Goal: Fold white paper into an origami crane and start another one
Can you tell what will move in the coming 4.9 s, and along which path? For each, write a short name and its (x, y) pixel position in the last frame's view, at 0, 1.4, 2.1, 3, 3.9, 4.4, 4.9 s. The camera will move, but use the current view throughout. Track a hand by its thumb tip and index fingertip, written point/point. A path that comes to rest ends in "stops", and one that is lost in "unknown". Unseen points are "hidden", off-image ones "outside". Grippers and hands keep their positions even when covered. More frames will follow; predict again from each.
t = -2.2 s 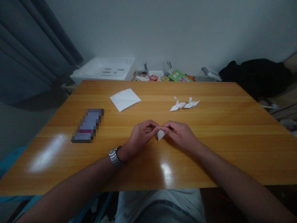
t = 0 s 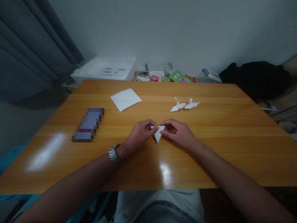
left hand: (159, 127)/(157, 129) (157, 135)/(159, 128) (158, 130)/(155, 131) (156, 134)/(160, 133) (157, 136)/(161, 134) (160, 141)/(162, 138) (159, 139)/(158, 138)
right hand: (162, 133)/(161, 127) (164, 128)/(163, 126) (163, 132)/(161, 129) (167, 136)/(164, 137) (166, 141)/(164, 141) stops

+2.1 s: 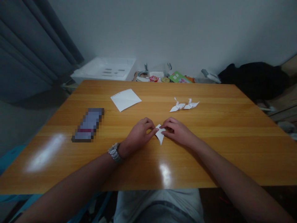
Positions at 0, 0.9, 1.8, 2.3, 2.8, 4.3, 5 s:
partly folded white origami paper: (160, 134) (160, 137) (160, 138) (161, 134) (161, 134) (161, 134) (160, 127)
left hand: (158, 130)/(155, 132) (156, 134)/(160, 133) (157, 136)/(161, 134) (159, 141)/(161, 138) (159, 139)/(158, 139) (155, 129)/(157, 128) (155, 126)/(153, 127)
right hand: (163, 132)/(160, 129) (167, 136)/(164, 137) (166, 141)/(164, 141) (165, 137)/(164, 139) (165, 140)/(162, 140) (163, 131)/(161, 130) (162, 127)/(161, 124)

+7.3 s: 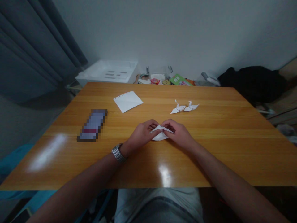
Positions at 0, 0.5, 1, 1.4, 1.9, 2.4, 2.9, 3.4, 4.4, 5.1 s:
partly folded white origami paper: (161, 133) (160, 134) (159, 135) (159, 138) (158, 135) (158, 140) (164, 134) (164, 137) stops
left hand: (161, 131)/(160, 128) (160, 130)/(158, 129) (161, 128)/(159, 129) (160, 131)/(157, 132) (158, 128)/(156, 130) (160, 132)/(158, 134) (160, 133)/(163, 128) (158, 129)/(161, 128) (158, 127)/(159, 125) (155, 127)/(159, 126)
right hand: (164, 132)/(161, 127) (163, 134)/(161, 129) (163, 130)/(163, 130) (163, 132)/(162, 132) (166, 130)/(163, 132) (163, 135)/(160, 135) (165, 130)/(165, 131) (164, 132)/(163, 135) stops

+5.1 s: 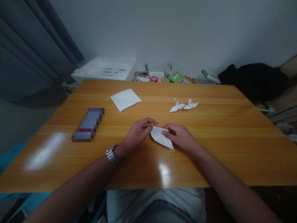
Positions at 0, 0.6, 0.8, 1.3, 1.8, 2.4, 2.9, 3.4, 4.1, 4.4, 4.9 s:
partly folded white origami paper: (161, 137) (162, 137) (163, 137) (163, 136) (164, 134) (162, 135) (160, 138) (158, 136) (159, 137) (160, 127) (162, 129)
left hand: (153, 125)/(157, 125) (159, 129)/(157, 132) (159, 129)/(157, 132) (159, 129)/(158, 130) (156, 124)/(154, 133) (157, 128)/(156, 130) (159, 131)/(159, 131) (157, 128)/(156, 129) (158, 129)/(156, 130) (155, 125)/(151, 125) (160, 131)/(156, 129)
right hand: (163, 133)/(161, 134) (162, 131)/(162, 133) (163, 130)/(161, 132) (164, 130)/(163, 133) (165, 128)/(164, 131) (163, 131)/(161, 130) (163, 131)/(161, 133) (164, 131)/(162, 131) (163, 130)/(163, 128) (162, 130)/(163, 126) (165, 128)/(163, 124)

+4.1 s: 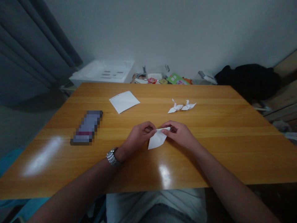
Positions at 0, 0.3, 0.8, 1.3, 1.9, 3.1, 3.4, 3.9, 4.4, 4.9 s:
partly folded white origami paper: (158, 138) (158, 128) (161, 130) (159, 133) (159, 133) (158, 129) (158, 128) (158, 130) (160, 133) (160, 134)
left hand: (156, 130)/(155, 131) (154, 126)/(149, 127) (159, 132)/(155, 130) (156, 130)/(157, 131) (157, 132)/(158, 129) (155, 129)/(156, 125) (153, 127)/(154, 126) (157, 128)/(156, 127) (160, 130)/(158, 130) (161, 131)/(158, 131)
right hand: (162, 131)/(162, 129) (161, 131)/(161, 127) (164, 128)/(162, 125) (161, 132)/(161, 133) (162, 131)/(159, 131) (166, 129)/(159, 123) (161, 134)/(158, 123) (161, 132)/(157, 128) (164, 132)/(158, 126) (164, 131)/(160, 128)

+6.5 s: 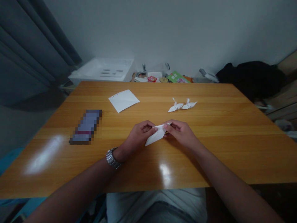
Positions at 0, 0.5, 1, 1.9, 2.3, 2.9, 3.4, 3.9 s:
partly folded white origami paper: (157, 134) (158, 135) (158, 134) (156, 133) (157, 137) (156, 140) (156, 140) (154, 142)
right hand: (164, 126)/(162, 129) (166, 122)/(163, 127) (166, 124)/(163, 127) (169, 122)/(162, 121) (164, 127)/(161, 129) (163, 129)/(159, 129) stops

